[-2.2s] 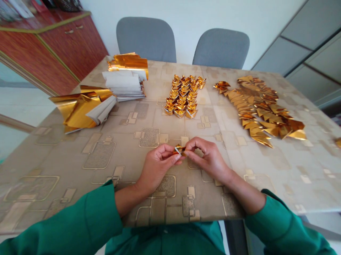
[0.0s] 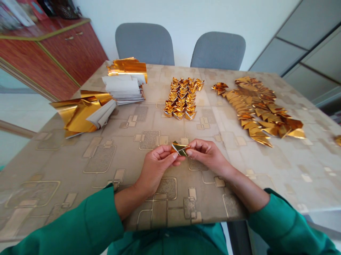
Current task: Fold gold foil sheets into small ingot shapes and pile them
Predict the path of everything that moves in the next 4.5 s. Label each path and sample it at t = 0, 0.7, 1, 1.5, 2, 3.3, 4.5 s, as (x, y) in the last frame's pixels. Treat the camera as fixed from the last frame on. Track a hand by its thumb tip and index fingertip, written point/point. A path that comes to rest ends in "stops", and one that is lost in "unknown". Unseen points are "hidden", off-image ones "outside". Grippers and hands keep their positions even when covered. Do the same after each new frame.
small gold foil ingot: (181, 149) (181, 150) (181, 151) (182, 151) (182, 152) (186, 142) (188, 162)
left hand: (181, 154)/(178, 151) (183, 156)/(181, 152) (183, 154)/(177, 155) (183, 154)/(178, 155) (183, 155)/(178, 156) (180, 150)/(177, 151) (184, 159)/(182, 159)
right hand: (186, 151)/(187, 152) (182, 153)/(187, 155) (183, 154)/(187, 154) (183, 155)/(188, 155) (184, 156)/(187, 156) (191, 147)/(193, 149) (188, 154)/(192, 164)

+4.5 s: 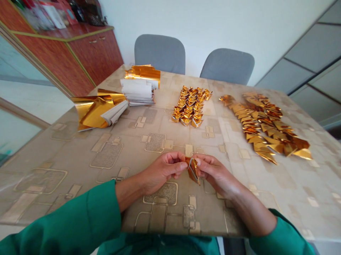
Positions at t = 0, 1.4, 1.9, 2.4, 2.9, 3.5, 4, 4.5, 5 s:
small gold foil ingot: (193, 169) (189, 168) (187, 165) (184, 165) (186, 164) (179, 153) (197, 144) (214, 110) (209, 97)
left hand: (190, 165)/(187, 165) (188, 164)/(188, 163) (185, 163)/(188, 156) (189, 163)/(184, 157) (185, 157)/(189, 155) (183, 154)/(177, 150) (182, 162)/(179, 154) (129, 132)/(129, 126) (124, 129)/(122, 124)
right hand: (194, 160)/(196, 172) (194, 159)/(197, 168) (193, 159)/(198, 168) (190, 159)/(195, 168) (191, 157)/(195, 167) (188, 160)/(189, 147) (201, 145)/(200, 142) (218, 108)/(219, 107) (211, 100)/(212, 97)

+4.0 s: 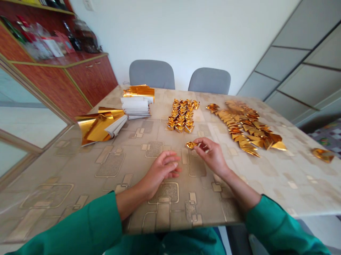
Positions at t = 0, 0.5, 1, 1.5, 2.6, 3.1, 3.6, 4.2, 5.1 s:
small gold foil ingot: (190, 145) (203, 117) (197, 107) stops
gold foil sheet with white back: (116, 125) (116, 125) (116, 125) (116, 125) (142, 128) (173, 152) (178, 157) stops
left hand: (180, 161)/(176, 155) (132, 141)/(131, 136) (127, 138)/(125, 134) (98, 133)/(94, 123) (130, 135)/(132, 134) (159, 159)/(153, 155) (175, 179)/(182, 164) (164, 163)/(169, 152) (181, 190)/(182, 164)
right hand: (194, 146)/(193, 144) (206, 115)/(207, 114) (199, 109)/(200, 106) (201, 110)/(202, 106) (178, 167)/(177, 146) (195, 156)/(186, 154) (195, 165)/(191, 167) (190, 155)/(193, 159) (191, 153)/(195, 157)

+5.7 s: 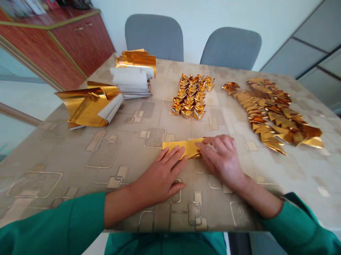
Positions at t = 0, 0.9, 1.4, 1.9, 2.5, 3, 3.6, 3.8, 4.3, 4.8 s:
left hand: (183, 186)/(187, 159) (159, 188)/(169, 163) (166, 168)/(169, 160) (173, 163)/(169, 160) (167, 155)/(165, 156) (165, 154)/(163, 154) (171, 164)/(175, 160) (172, 168)/(177, 162) (170, 168)/(179, 160) (167, 166)/(179, 156)
right hand: (200, 151)/(196, 144) (198, 172)/(193, 160) (211, 163)/(209, 161) (179, 158)/(181, 160) (181, 156)/(185, 161) (181, 154)/(187, 159) (182, 153)/(186, 156) (181, 154)/(185, 155) (191, 177)/(185, 161) (190, 177)/(185, 161)

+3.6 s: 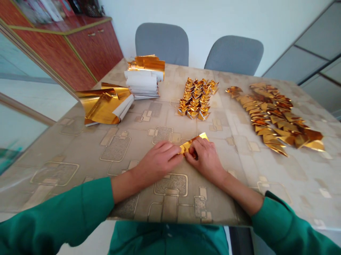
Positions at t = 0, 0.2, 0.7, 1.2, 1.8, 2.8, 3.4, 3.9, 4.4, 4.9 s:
gold foil sheet with white back: (189, 145) (189, 145) (193, 146) (195, 145) (195, 145) (192, 147) (195, 147) (195, 146) (196, 152) (193, 156)
left hand: (178, 160)/(181, 157) (179, 164)/(183, 159) (177, 164)/(184, 157) (174, 162)/(185, 153) (175, 158)/(186, 154) (168, 164)/(174, 150) (184, 163)/(187, 156) (185, 155)/(183, 154) (184, 152)/(185, 151) (190, 157)/(189, 149)
right hand: (187, 151)/(191, 154) (186, 152)/(191, 153) (196, 173)/(190, 158) (195, 173)/(190, 158) (195, 172)/(189, 159) (195, 171)/(189, 158) (211, 154)/(203, 150) (206, 152)/(203, 149) (210, 159)/(205, 158) (203, 172)/(194, 169)

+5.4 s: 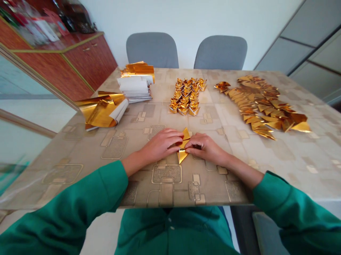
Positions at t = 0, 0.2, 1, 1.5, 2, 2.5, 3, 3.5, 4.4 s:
left hand: (182, 148)/(184, 144) (173, 155)/(179, 151) (181, 185)/(184, 168) (179, 180)/(183, 166) (180, 179)/(184, 162) (183, 184)/(184, 163) (182, 186)/(184, 162) (176, 180)/(182, 163) (181, 152)/(180, 150)
right hand: (185, 150)/(185, 152) (185, 151)/(185, 151) (184, 150)/(186, 151) (182, 152)/(187, 153) (182, 150)/(187, 152) (183, 151)/(190, 144) (189, 155)/(186, 154) (201, 153)/(196, 153) (185, 136)/(184, 136)

